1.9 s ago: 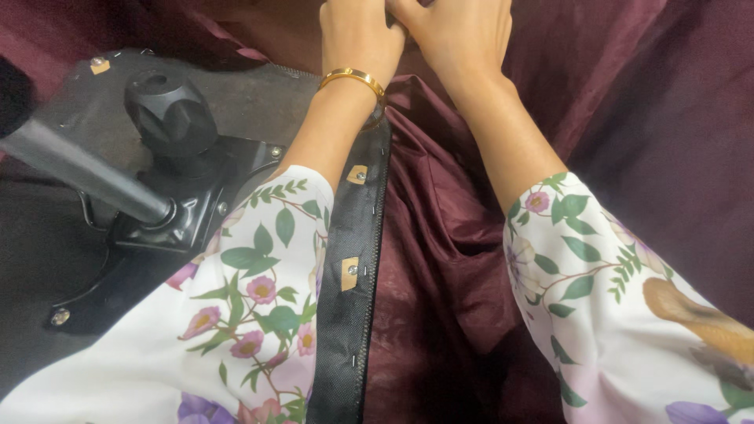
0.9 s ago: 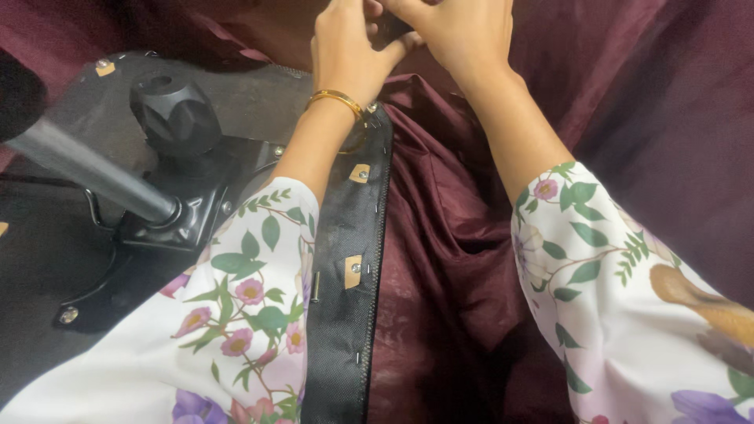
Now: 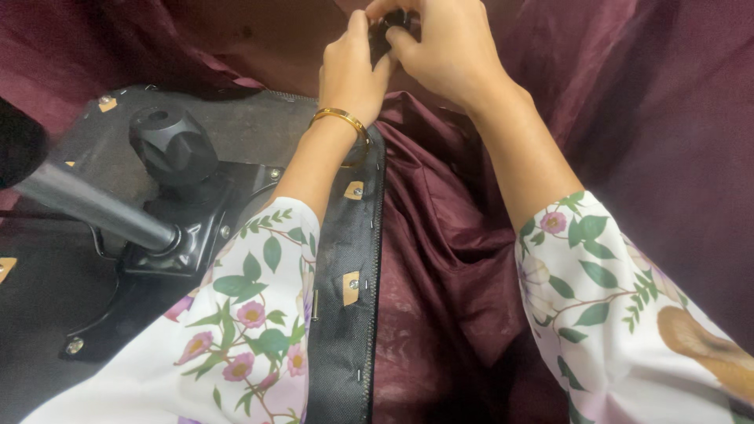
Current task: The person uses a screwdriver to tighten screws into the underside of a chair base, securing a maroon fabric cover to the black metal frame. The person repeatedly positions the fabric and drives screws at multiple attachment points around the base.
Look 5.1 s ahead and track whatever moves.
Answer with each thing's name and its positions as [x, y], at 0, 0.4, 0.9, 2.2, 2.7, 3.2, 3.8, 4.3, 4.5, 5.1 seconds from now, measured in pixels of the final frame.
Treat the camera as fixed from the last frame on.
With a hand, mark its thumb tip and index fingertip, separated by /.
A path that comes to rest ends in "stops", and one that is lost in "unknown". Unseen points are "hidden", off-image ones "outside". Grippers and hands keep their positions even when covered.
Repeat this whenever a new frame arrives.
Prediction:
black-handled screwdriver: [384, 38] [376, 42] [370, 36] [392, 47] [387, 42] [404, 48] [396, 123] [382, 242] [372, 248] [363, 245]
left hand: [396, 51]/[373, 25] [398, 58]/[369, 31] [384, 52]/[359, 21] [402, 68]/[375, 39] [386, 54]/[385, 23] [388, 100]/[359, 61] [379, 289]/[345, 211] [373, 278]/[344, 212] [366, 283]/[343, 215] [345, 282]/[337, 226]
right hand: [391, 34]/[389, 11] [364, 27]/[384, 12] [361, 30]/[385, 6] [374, 35]/[415, 20] [384, 43]/[412, 29] [395, 35]/[434, 22] [406, 130]/[412, 114] [373, 277]/[393, 249] [364, 278]/[388, 242] [360, 290]/[385, 249]

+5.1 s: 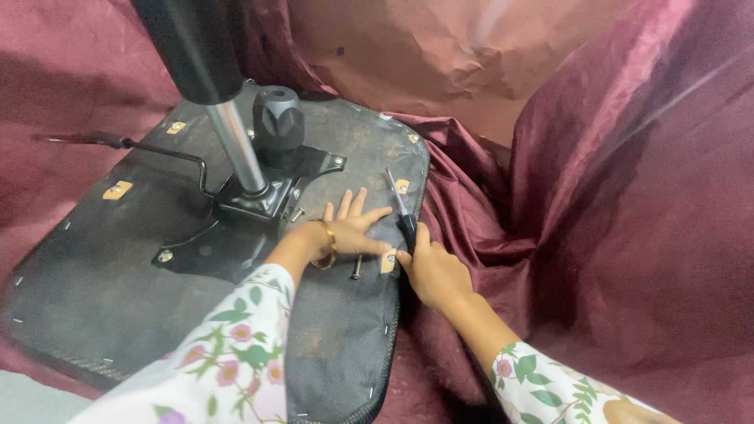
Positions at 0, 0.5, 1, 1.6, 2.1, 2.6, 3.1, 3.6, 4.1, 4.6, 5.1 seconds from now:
black-handled screwdriver: [405, 220] [401, 222] [402, 221] [401, 222] [402, 224] [401, 227] [401, 228] [401, 229] [450, 198] [438, 214] [433, 198]
left hand: [386, 248]/[383, 208] [277, 114]/[238, 147] [252, 63]/[178, 34] [252, 60]/[220, 48] [251, 62]/[220, 53] [255, 67]/[226, 57] [259, 73]/[229, 61] [255, 70]/[221, 47] [255, 73]/[207, 38] [268, 132]/[199, 82] [286, 324]/[281, 310]
right hand: [398, 254]/[422, 229] [399, 255]/[423, 234] [400, 255]/[425, 229] [401, 255]/[426, 226] [399, 254]/[424, 233] [401, 260]/[424, 232] [400, 261]/[425, 229] [407, 256]/[419, 233] [448, 212]/[471, 186] [433, 218]/[454, 195] [423, 195]/[459, 179]

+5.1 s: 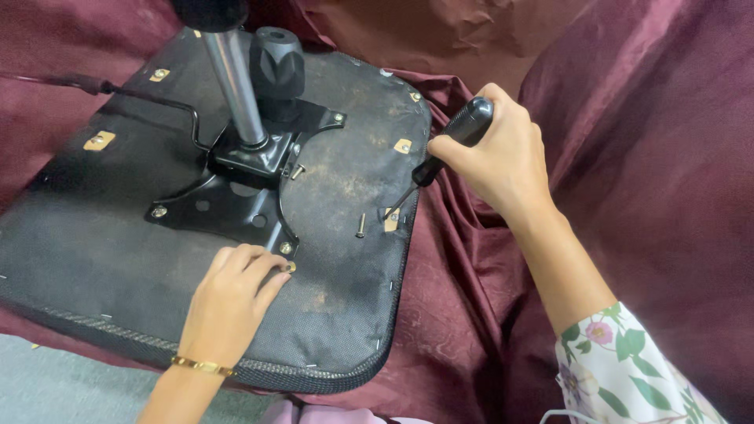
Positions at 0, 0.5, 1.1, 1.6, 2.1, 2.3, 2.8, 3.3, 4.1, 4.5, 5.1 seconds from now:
black-handled screwdriver: [445, 147] [435, 152] [423, 147] [411, 141] [430, 141] [437, 138] [424, 135] stops
brass washer: [289, 267] hidden hidden hidden hidden [347, 190] stops
left hand: [286, 280]/[280, 266] [336, 216]/[331, 196] [348, 212]/[340, 183] [352, 192]/[352, 180] [354, 156]/[343, 136] [357, 134]/[333, 89] [371, 137]/[346, 81] [377, 163]/[363, 100] [372, 138]/[354, 92] [362, 158]/[353, 101] [353, 158]/[325, 117]
right hand: [436, 143]/[474, 127] [425, 149]/[459, 129] [411, 142]/[442, 124] [398, 143]/[409, 120] [415, 133]/[418, 124] [421, 133]/[425, 121] [410, 137]/[416, 122] [406, 132]/[418, 114] [411, 134]/[421, 120] stops

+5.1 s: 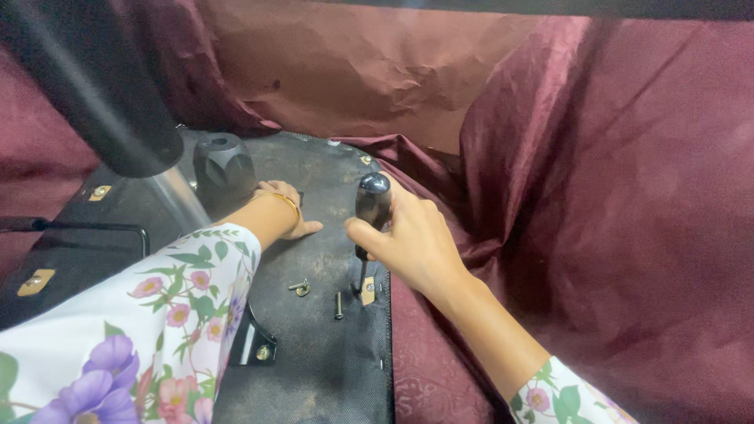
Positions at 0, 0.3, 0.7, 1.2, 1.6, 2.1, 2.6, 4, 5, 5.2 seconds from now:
black-handled screwdriver: [370, 217] [366, 221] [367, 221] [371, 216] [369, 219] [375, 218] [374, 220] [428, 127] [402, 115] [399, 114]
left hand: [320, 229]/[286, 194] [320, 229]/[290, 192] [300, 211]/[294, 188] [302, 208]/[297, 187] [302, 207]/[297, 188] [303, 213]/[298, 194] [330, 241]/[303, 201] [354, 274]/[318, 222] [359, 282]/[320, 221] [359, 282]/[320, 221]
right hand: [352, 225]/[365, 207] [351, 228]/[364, 206] [352, 229]/[361, 203] [352, 224]/[363, 195] [350, 225]/[363, 187] [358, 224]/[367, 187] [360, 228]/[367, 199] [425, 111]/[459, 89] [399, 100]/[422, 80] [396, 100]/[419, 80]

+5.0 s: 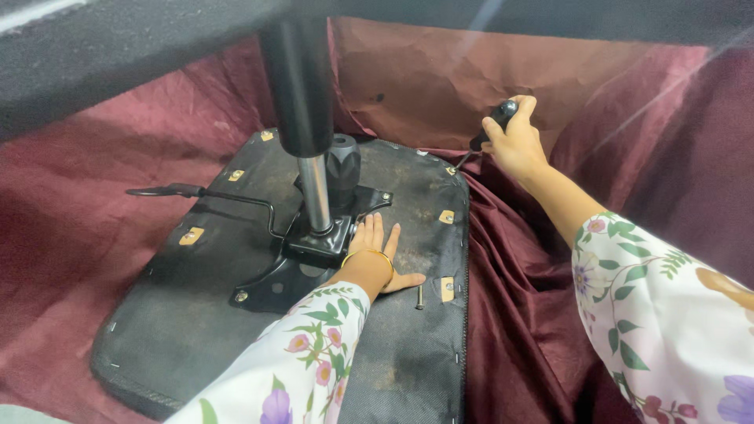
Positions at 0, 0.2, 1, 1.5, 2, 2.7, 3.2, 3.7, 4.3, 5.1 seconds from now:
black-handled screwdriver: [485, 134] [483, 133] [474, 133] [485, 140] [487, 135] [480, 132] [479, 128] [458, 120] [470, 124] [472, 137]
right hand: [486, 121]/[509, 105] [483, 121]/[506, 105] [469, 123]/[493, 104] [479, 133]/[496, 124] [483, 124]/[505, 115] [479, 121]/[497, 111] [474, 116]/[501, 104] [456, 118]/[459, 94] [461, 100]/[483, 87] [467, 112]/[482, 107]

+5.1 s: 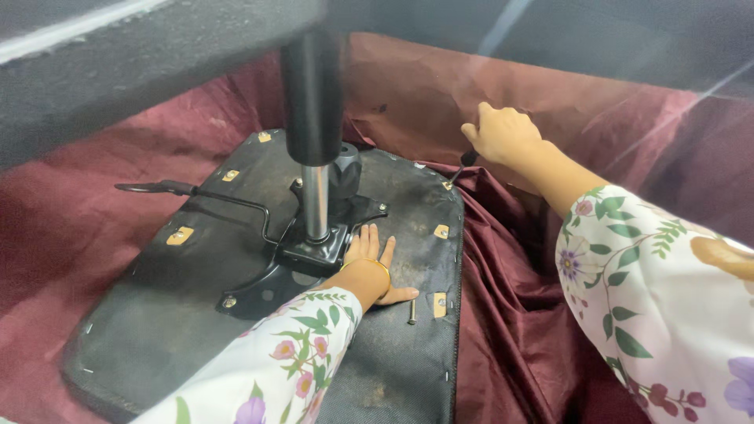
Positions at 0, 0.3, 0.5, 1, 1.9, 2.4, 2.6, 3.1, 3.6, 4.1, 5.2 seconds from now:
black-handled screwdriver: [471, 154] [471, 147] [467, 145] [469, 152] [459, 158] [459, 160] [463, 157] [470, 150] [472, 150] [469, 150] [488, 150]
left hand: [416, 295]/[388, 235] [414, 296]/[387, 234] [413, 296]/[387, 234] [378, 206]/[369, 214] [352, 134]/[324, 122] [341, 119]/[312, 114] [338, 119]/[307, 112] [335, 118]/[304, 115] [335, 118]/[304, 116] [340, 121]/[308, 117] [334, 125]/[305, 121]
right hand: [468, 129]/[483, 125] [467, 128]/[479, 111] [471, 142]/[462, 139] [469, 141]/[469, 137] [451, 131]/[466, 120] [454, 133]/[466, 122] [459, 134]/[471, 122] [490, 147]/[480, 148] [483, 155]/[467, 142] [472, 137]/[452, 132] [487, 143]/[490, 121]

